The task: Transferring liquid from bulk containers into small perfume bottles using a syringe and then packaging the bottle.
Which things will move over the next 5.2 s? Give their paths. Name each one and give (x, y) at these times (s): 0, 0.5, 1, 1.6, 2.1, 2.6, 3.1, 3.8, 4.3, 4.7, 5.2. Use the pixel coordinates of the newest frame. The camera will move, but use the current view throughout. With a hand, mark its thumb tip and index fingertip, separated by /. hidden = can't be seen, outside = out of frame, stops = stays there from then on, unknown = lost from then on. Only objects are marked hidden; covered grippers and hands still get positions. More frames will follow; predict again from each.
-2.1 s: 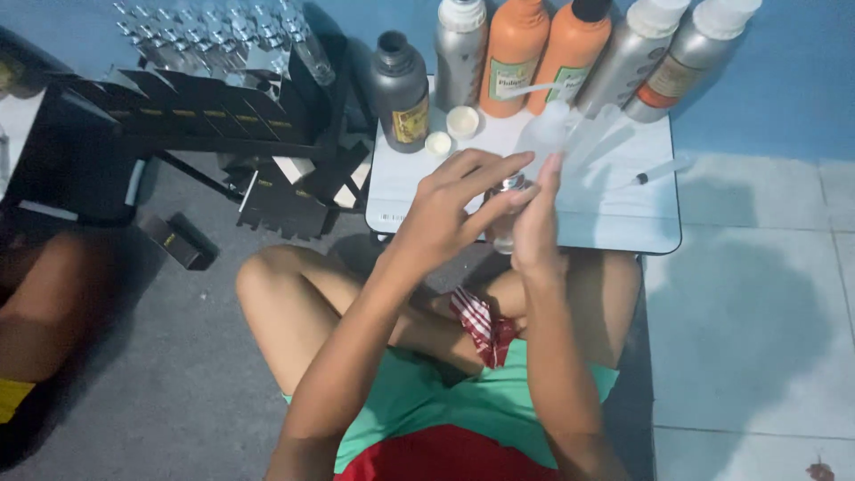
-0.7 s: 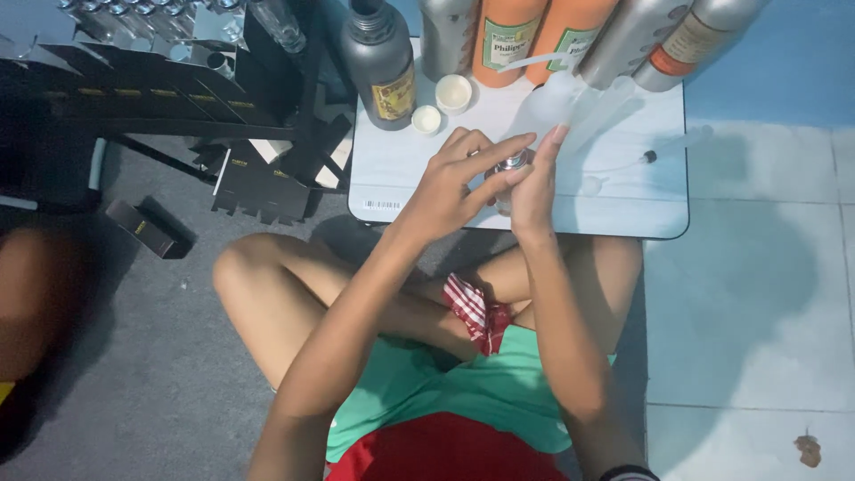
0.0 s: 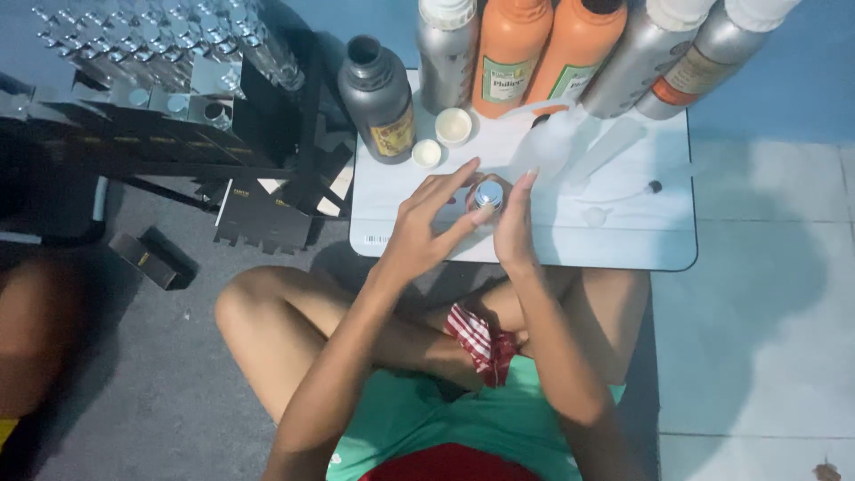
clear glass perfume bottle with silver cap: (485, 203) (470, 189) (462, 184) (462, 184) (470, 170) (461, 224) (439, 204) stops
black PARFUM carton with white interior: hidden hidden hidden hidden hidden hidden hidden (307, 205) (314, 213) (289, 211) (289, 231)
left hand: (484, 219)/(477, 161) (447, 201)/(447, 164) (436, 218)/(437, 176) (433, 232)/(430, 182) (449, 221)/(444, 169) (440, 249)/(434, 201) (298, 252)/(293, 233) (284, 190)/(283, 182) (298, 193)/(293, 186) (289, 183)/(275, 186) (269, 224)/(264, 223)
right hand: (531, 173)/(470, 188) (510, 175)/(472, 175) (499, 224)/(509, 189) (481, 242)/(510, 185) (487, 222)/(519, 167) (461, 250)/(502, 202) (444, 250)/(486, 219) (314, 197)/(316, 185) (328, 195)/(322, 200) (294, 198)/(296, 191) (295, 240)/(293, 230)

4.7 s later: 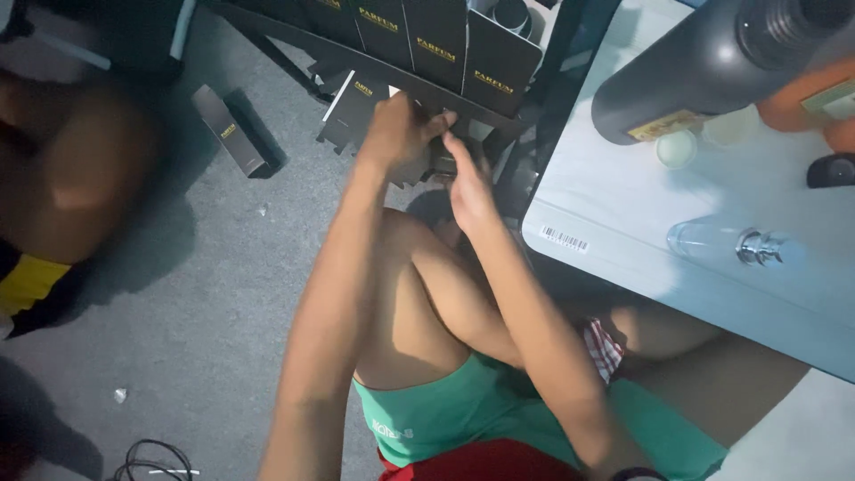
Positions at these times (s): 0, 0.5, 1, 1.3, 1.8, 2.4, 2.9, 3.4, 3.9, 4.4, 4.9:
black PARFUM carton with white interior: (434, 150) (461, 186) (510, 261) (548, 262) (631, 269) (653, 313) (652, 300) (632, 322) (644, 347) (693, 329) (734, 295)
left hand: (453, 118)/(425, 113) (460, 175)/(431, 164) (496, 274)/(488, 236) (548, 280)/(534, 231) (628, 280)/(612, 224) (572, 311)/(554, 263) (585, 292)/(593, 257) (546, 298)/(566, 280) (553, 318)/(566, 291) (581, 304)/(580, 265) (641, 299)/(625, 249)
right hand: (452, 138)/(449, 127) (464, 200)/(454, 183) (510, 292)/(502, 243) (549, 298)/(540, 238) (647, 318)/(674, 250) outside/(826, 232) (771, 404)/(719, 267) (706, 393)/(773, 236) (763, 421)/(806, 242) outside outside

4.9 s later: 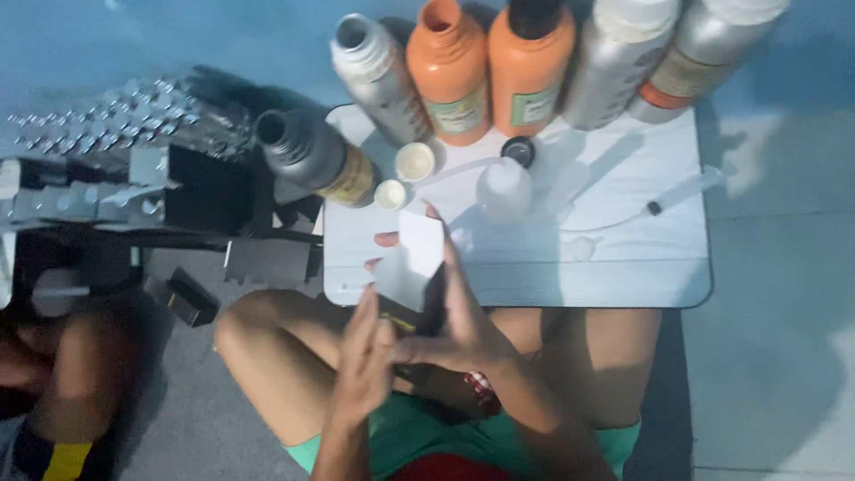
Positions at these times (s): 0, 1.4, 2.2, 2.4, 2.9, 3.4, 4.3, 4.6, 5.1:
black PARFUM carton with white interior: (409, 305) (373, 337) (382, 337) (389, 333) (350, 331) (304, 314) (353, 308) (360, 316) (364, 342)
left hand: (384, 327)/(385, 286) (336, 459)/(323, 330) (395, 376)/(336, 292) (400, 370)/(350, 306) (337, 352)/(324, 312) (337, 347)/(267, 310) (416, 404)/(344, 345) (387, 382)/(305, 322) (348, 368)/(351, 325)
right hand: (400, 347)/(432, 206) (377, 339)/(398, 270) (417, 299)/(402, 253) (427, 287)/(412, 244) (346, 336)/(373, 244) (313, 357)/(319, 276) (374, 325)/(330, 296) (376, 336)/(363, 301) (370, 338)/(367, 233)

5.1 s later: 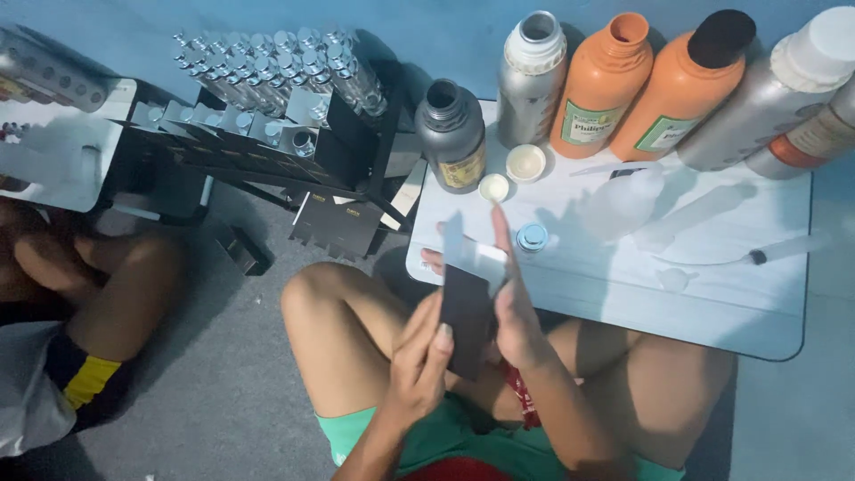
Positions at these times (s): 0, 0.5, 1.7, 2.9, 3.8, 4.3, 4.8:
clear glass perfume bottle with silver cap: (529, 240) (529, 240) (546, 240) (570, 242) (530, 256) (522, 258) (494, 278)
black PARFUM carton with white interior: (469, 305) (469, 305) (422, 283) (449, 297) (448, 296) (454, 300) (457, 303)
left hand: (439, 329)/(445, 290) (474, 343)/(440, 278) (449, 312)/(400, 254) (417, 296)/(435, 276) (399, 284)/(435, 281) (407, 283)/(448, 282) (406, 284)/(450, 282)
right hand: (507, 293)/(493, 205) (510, 279)/(510, 231) (528, 250)/(564, 207) (565, 253)/(622, 224) (535, 268)/(582, 211) (522, 277)/(572, 218) (503, 294)/(513, 250)

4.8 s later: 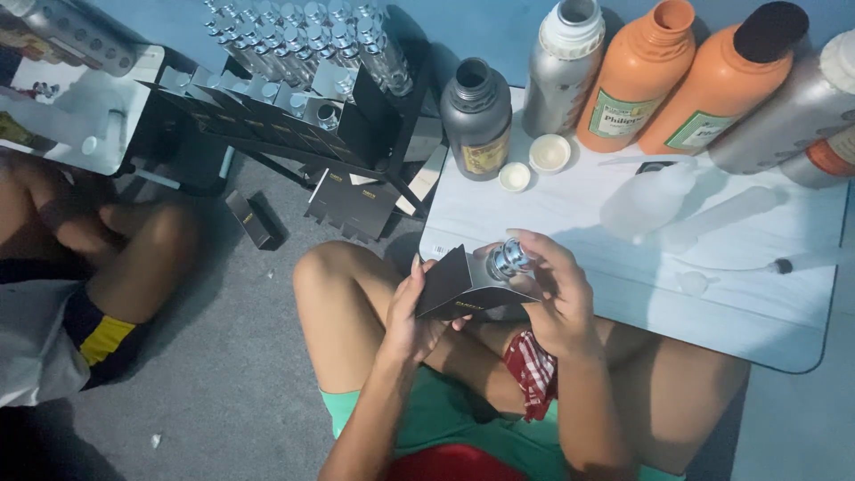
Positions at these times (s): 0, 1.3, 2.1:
black PARFUM carton with white interior: (461, 287) (489, 276) (488, 268)
left hand: (411, 264)/(456, 267) (439, 255)/(489, 265) (438, 254)/(494, 267)
right hand: (507, 281)/(522, 236) (486, 284)/(513, 237) (512, 277)/(519, 210)

